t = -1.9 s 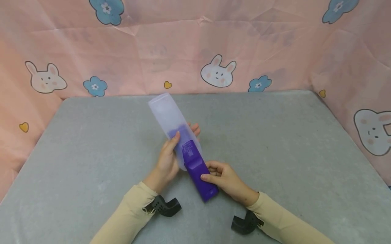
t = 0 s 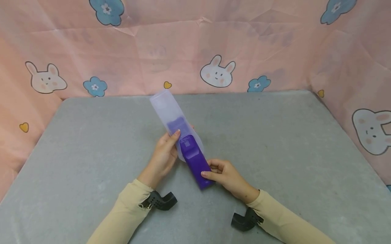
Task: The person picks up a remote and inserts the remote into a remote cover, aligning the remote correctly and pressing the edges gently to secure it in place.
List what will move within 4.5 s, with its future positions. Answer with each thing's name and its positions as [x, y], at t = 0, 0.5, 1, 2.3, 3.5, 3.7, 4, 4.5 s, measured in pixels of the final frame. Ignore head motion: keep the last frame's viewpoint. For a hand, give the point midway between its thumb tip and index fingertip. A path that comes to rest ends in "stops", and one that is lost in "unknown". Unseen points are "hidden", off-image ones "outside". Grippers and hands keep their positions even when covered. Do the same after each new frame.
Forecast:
purple and white remote control: [192, 152] [193, 151] [192, 150] [188, 145] [186, 141] stops

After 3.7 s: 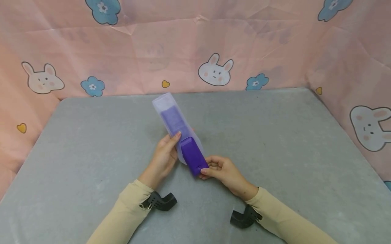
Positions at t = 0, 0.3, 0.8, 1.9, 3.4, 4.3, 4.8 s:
translucent silicone remote cover: [178, 128] [179, 128] [180, 129] [182, 130] [189, 133] [187, 136] [190, 138]
left hand: [189, 131] [190, 131] [191, 132] [194, 133] [202, 140] [202, 143] [202, 145]
right hand: [206, 168] [206, 168] [206, 168] [207, 167] [210, 166] [210, 162] [216, 158]

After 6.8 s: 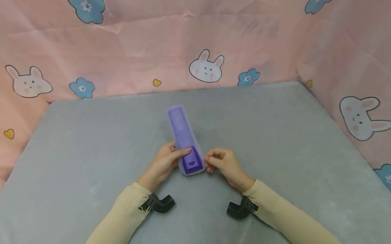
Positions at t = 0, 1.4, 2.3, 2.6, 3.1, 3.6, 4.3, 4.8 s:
purple and white remote control: [185, 139] [178, 135] [177, 137] [179, 132] [192, 139] [195, 142] [206, 134] [204, 135]
translucent silicone remote cover: [185, 140] [178, 137] [178, 139] [180, 134] [192, 142] [195, 144] [206, 136] [204, 137]
left hand: [195, 146] [188, 139] [187, 139] [190, 137] [201, 147] [204, 150] [201, 150] [202, 156]
right hand: [210, 160] [206, 159] [204, 165] [204, 165] [207, 155] [204, 157] [213, 148] [212, 150]

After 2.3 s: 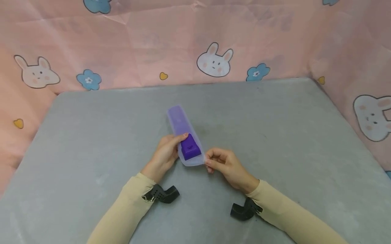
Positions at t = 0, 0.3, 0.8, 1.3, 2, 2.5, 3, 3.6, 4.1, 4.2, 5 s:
purple and white remote control: [184, 132] [185, 127] [198, 135] [201, 138] [213, 130] [211, 131] stops
translucent silicone remote cover: [185, 135] [186, 130] [198, 138] [201, 140] [213, 132] [211, 133] stops
left hand: [194, 135] [197, 133] [208, 143] [211, 147] [208, 147] [209, 152] [209, 151] [206, 156] [205, 159] [206, 160] [205, 166]
right hand: [210, 162] [211, 162] [214, 152] [210, 154] [219, 145] [219, 147] [219, 146] [218, 147] [218, 146] stops

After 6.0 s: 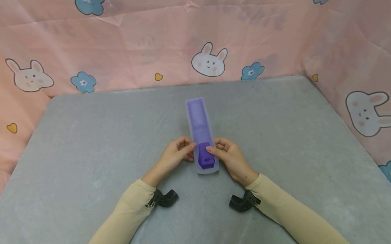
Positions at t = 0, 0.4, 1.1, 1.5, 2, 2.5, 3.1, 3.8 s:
purple and white remote control: [201, 134] [201, 135] [189, 141] [188, 139] [186, 137] [189, 137] [194, 144] [195, 145]
translucent silicone remote cover: [202, 136] [201, 137] [189, 142] [188, 141] [186, 137] [189, 137] [194, 145] [195, 146]
left hand: [201, 146] [201, 142] [198, 140] [197, 135] [195, 132] [194, 134] [198, 144] [196, 144]
right hand: [213, 146] [211, 148] [209, 152] [203, 160] [201, 165] [201, 162] [207, 155] [208, 155]

